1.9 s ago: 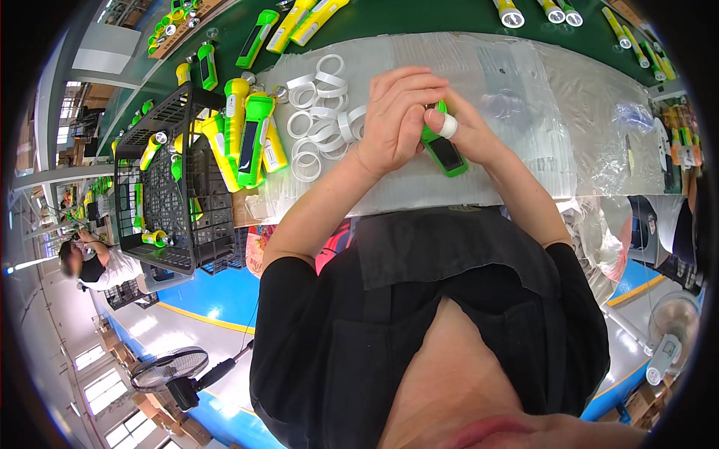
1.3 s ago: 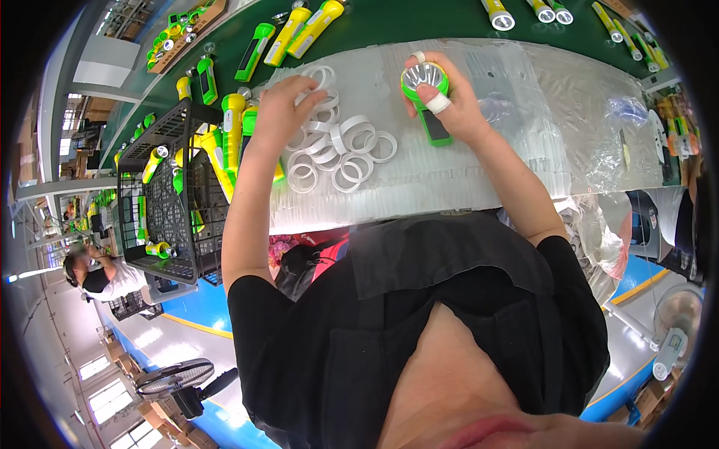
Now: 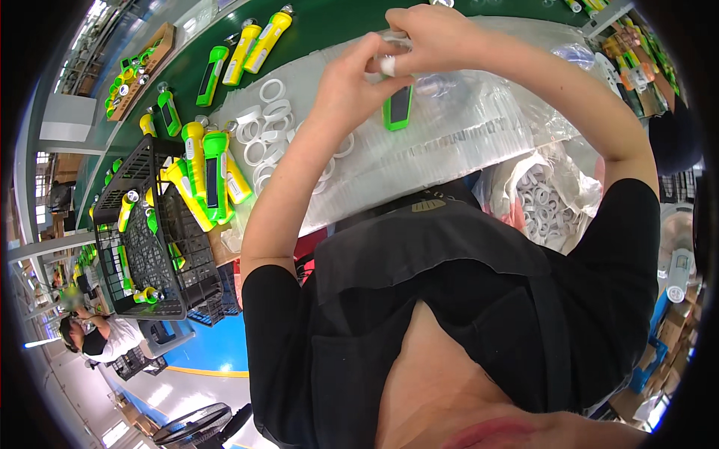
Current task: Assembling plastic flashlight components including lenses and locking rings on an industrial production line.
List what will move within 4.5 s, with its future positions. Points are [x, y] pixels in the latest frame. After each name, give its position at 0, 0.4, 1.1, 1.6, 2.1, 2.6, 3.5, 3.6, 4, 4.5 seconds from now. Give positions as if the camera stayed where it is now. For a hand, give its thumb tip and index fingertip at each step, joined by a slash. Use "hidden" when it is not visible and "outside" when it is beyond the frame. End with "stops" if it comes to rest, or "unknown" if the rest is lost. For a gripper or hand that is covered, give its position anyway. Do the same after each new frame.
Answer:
green and yellow flashlight: [398, 99] [400, 102] [405, 88] outside outside stops
yellow and green flashlight: [267, 42] [267, 42] [267, 42] [267, 42] outside [421, 144] [500, 128] [498, 126] [460, 110] [345, 107]
white plastic locking ring: [395, 43] [400, 44] [418, 54] [424, 10] outside stops
left hand: [409, 80]/[392, 55] [413, 80]/[397, 55] [424, 93]/[402, 35] [371, 21]/outside [332, 32]/[313, 3] [406, 56]/[430, 59] [429, 99]/[421, 74] [425, 96]/[417, 71] [406, 84]/[403, 55] [347, 95]/[361, 74]
right hand: [389, 62]/[411, 34] [401, 62]/[427, 38] [415, 64]/[398, 34] outside [345, 4]/[355, 10] [406, 130]/[384, 129] [485, 92]/[457, 87] [478, 91]/[451, 88] [433, 82]/[412, 81] [348, 92]/[334, 92]

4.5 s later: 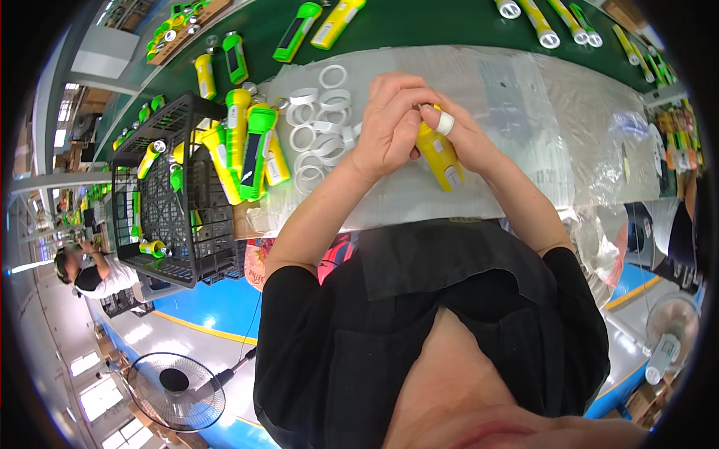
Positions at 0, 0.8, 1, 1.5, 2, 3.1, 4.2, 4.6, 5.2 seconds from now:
yellow and green flashlight: [439, 153] [426, 104] [427, 105] [441, 112] [442, 111] [434, 137] outside stops
yellow and green flashlight: [338, 21] [338, 21] [338, 21] [338, 21] [338, 21] [338, 21] [461, 80] [471, 179] [516, 184]
white plastic locking ring: hidden [403, 52] [404, 58] [446, 70] [449, 64] [432, 89] [500, 9] stops
left hand: [419, 113]/[436, 92] [411, 76]/[406, 57] [416, 86]/[411, 64] [456, 98]/[446, 69] [463, 91]/[451, 62] [460, 104]/[455, 74] [448, 78]/[419, 41] [448, 49]/[487, 75] [486, 120]/[479, 91]
right hand: [420, 108]/[402, 101] [415, 69]/[407, 48] [417, 69]/[408, 40] [458, 83]/[450, 54] [448, 82]/[452, 49] [413, 155]/[416, 128] [470, 47]/[452, 41] [483, 144]/[448, 136] [539, 141]/[516, 122]

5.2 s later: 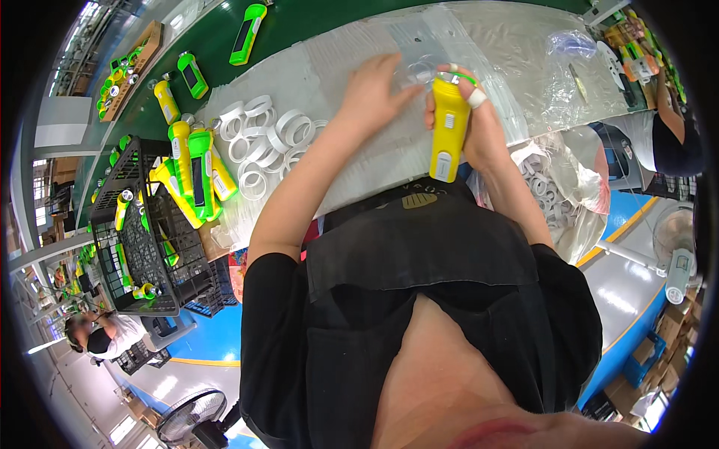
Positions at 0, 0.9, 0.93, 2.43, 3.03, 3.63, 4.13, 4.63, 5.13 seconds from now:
yellow and green flashlight: [448, 127] [391, 141] [388, 140] [356, 81] [378, 84] [379, 79] [380, 91] [379, 75] [359, 121]
white plastic locking ring: hidden hidden hidden [333, 50] [390, 38] [399, 42] [392, 39] [380, 37] [350, 67]
left hand: [410, 78]/[397, 53] [364, 102]/[386, 78] [360, 101]/[382, 77] [343, 72]/[331, 54] [398, 73]/[384, 43] [409, 71]/[387, 45] [406, 69]/[382, 44] [387, 63]/[370, 39] [368, 72]/[351, 18]
right hand: [461, 76]/[435, 68] [373, 99]/[360, 100] [369, 100]/[357, 100] [340, 58]/[332, 37] [407, 54]/[379, 28] [409, 52]/[402, 29] [397, 54]/[409, 24] [378, 77]/[396, 41] [374, 168]/[359, 146]

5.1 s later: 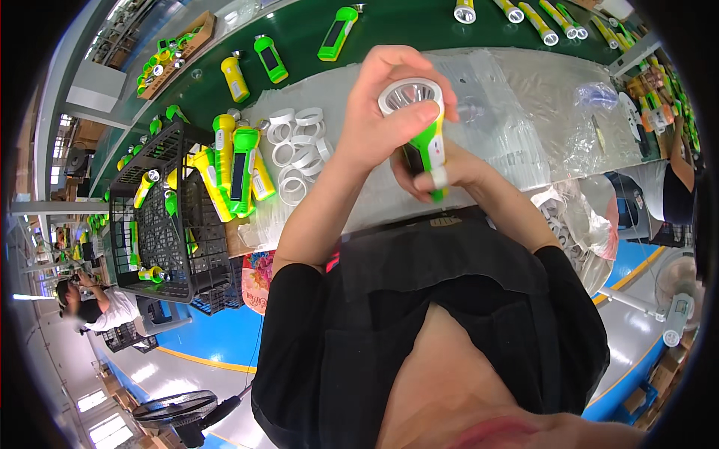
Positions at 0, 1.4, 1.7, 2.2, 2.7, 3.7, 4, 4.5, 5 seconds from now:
yellow and green flashlight: [424, 148] [430, 3] stops
green and yellow flashlight: [337, 34] [366, 33] [426, 94] [436, 178] [499, 170] [439, 171] [419, 132] [412, 114] [415, 115]
white plastic locking ring: [410, 99] outside stops
white plastic locking ring: hidden hidden hidden hidden hidden hidden hidden [361, 79] [387, 69]
left hand: [435, 108]/[424, 57] [370, 45]/[347, 21] [404, 71]/[380, 40] [423, 112]/[441, 120] [469, 122]/[457, 95] [415, 136]/[435, 117] [386, 111]/[384, 77] [361, 90]/[354, 74] [396, 89]/[389, 72]
right hand: [418, 193]/[404, 172] [417, 18]/[422, 11] [422, 62]/[414, 60] [426, 147]/[407, 139] [514, 126]/[495, 116] [421, 131]/[405, 132] [413, 96]/[393, 89] [397, 91]/[388, 75] [401, 91]/[388, 74]

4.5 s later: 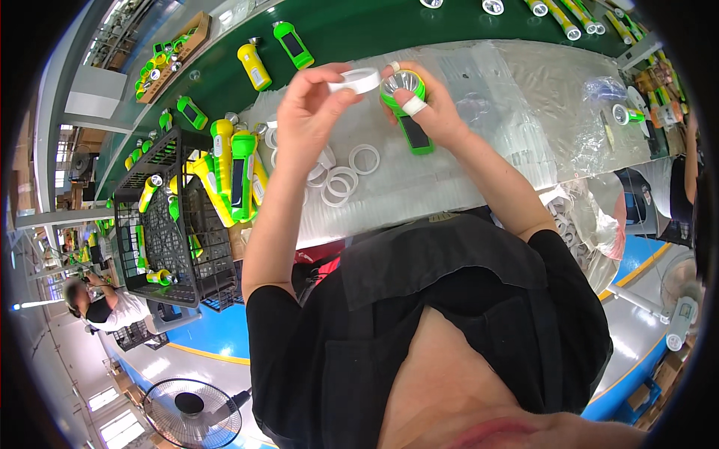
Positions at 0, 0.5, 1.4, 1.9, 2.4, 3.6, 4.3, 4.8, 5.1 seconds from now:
green and yellow flashlight: [410, 114] [413, 116] [416, 120] [427, 124] [429, 122] [398, 7] [402, 81] [393, 92] [397, 91]
white plastic locking ring: [354, 81] [382, 69] [404, 81] [431, 83] [432, 72] hidden [408, 57] [395, 64] [397, 55]
left hand: [354, 93]/[347, 76] [392, 90]/[383, 72] [409, 106]/[403, 82] [442, 108]/[428, 80] [445, 105]/[432, 78] [384, 21]/[385, 0] [424, 97]/[395, 43] [404, 93]/[398, 60] [406, 84]/[400, 57]
right hand: [393, 91]/[384, 75] [397, 91]/[383, 74] [419, 84]/[401, 50] [442, 95]/[441, 71] [428, 92]/[451, 57] outside [399, 74]/[399, 42] [405, 79]/[377, 41] [405, 72]/[411, 41]

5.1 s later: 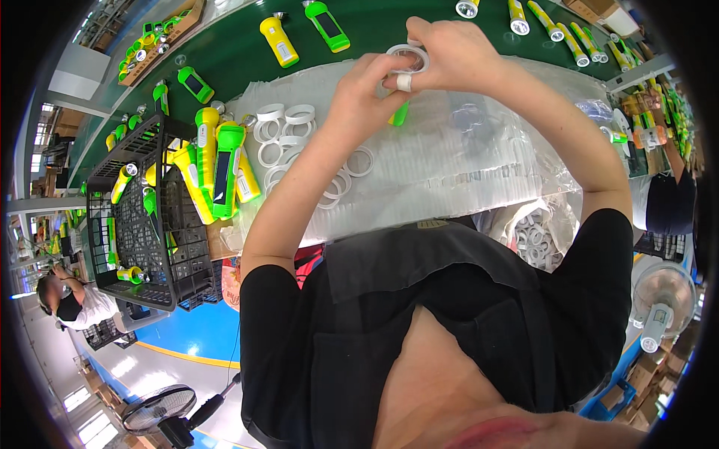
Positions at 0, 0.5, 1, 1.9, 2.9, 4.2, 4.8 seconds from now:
green and yellow flashlight: [401, 97] [401, 99] [400, 89] [433, 131] [442, 136] [436, 46] outside
green and yellow flashlight: [327, 26] [327, 26] [327, 26] [327, 26] [327, 26] [327, 26] [403, 28]
white plastic locking ring: [406, 61] [413, 58] [404, 54] [418, 70] [435, 82] [435, 65] [454, 11]
left hand: [410, 90]/[410, 63] [416, 82]/[414, 53] [408, 80]/[405, 53] [431, 103]/[391, 49] [423, 88]/[415, 70] [440, 97]/[433, 34] [422, 70]/[414, 53]
right hand: [412, 79]/[421, 48] [411, 70]/[421, 40] [394, 79]/[407, 44] [454, 111]/[404, 129] [445, 123]/[416, 142] [430, 61]/[424, 29] [411, 16]/[418, 27]

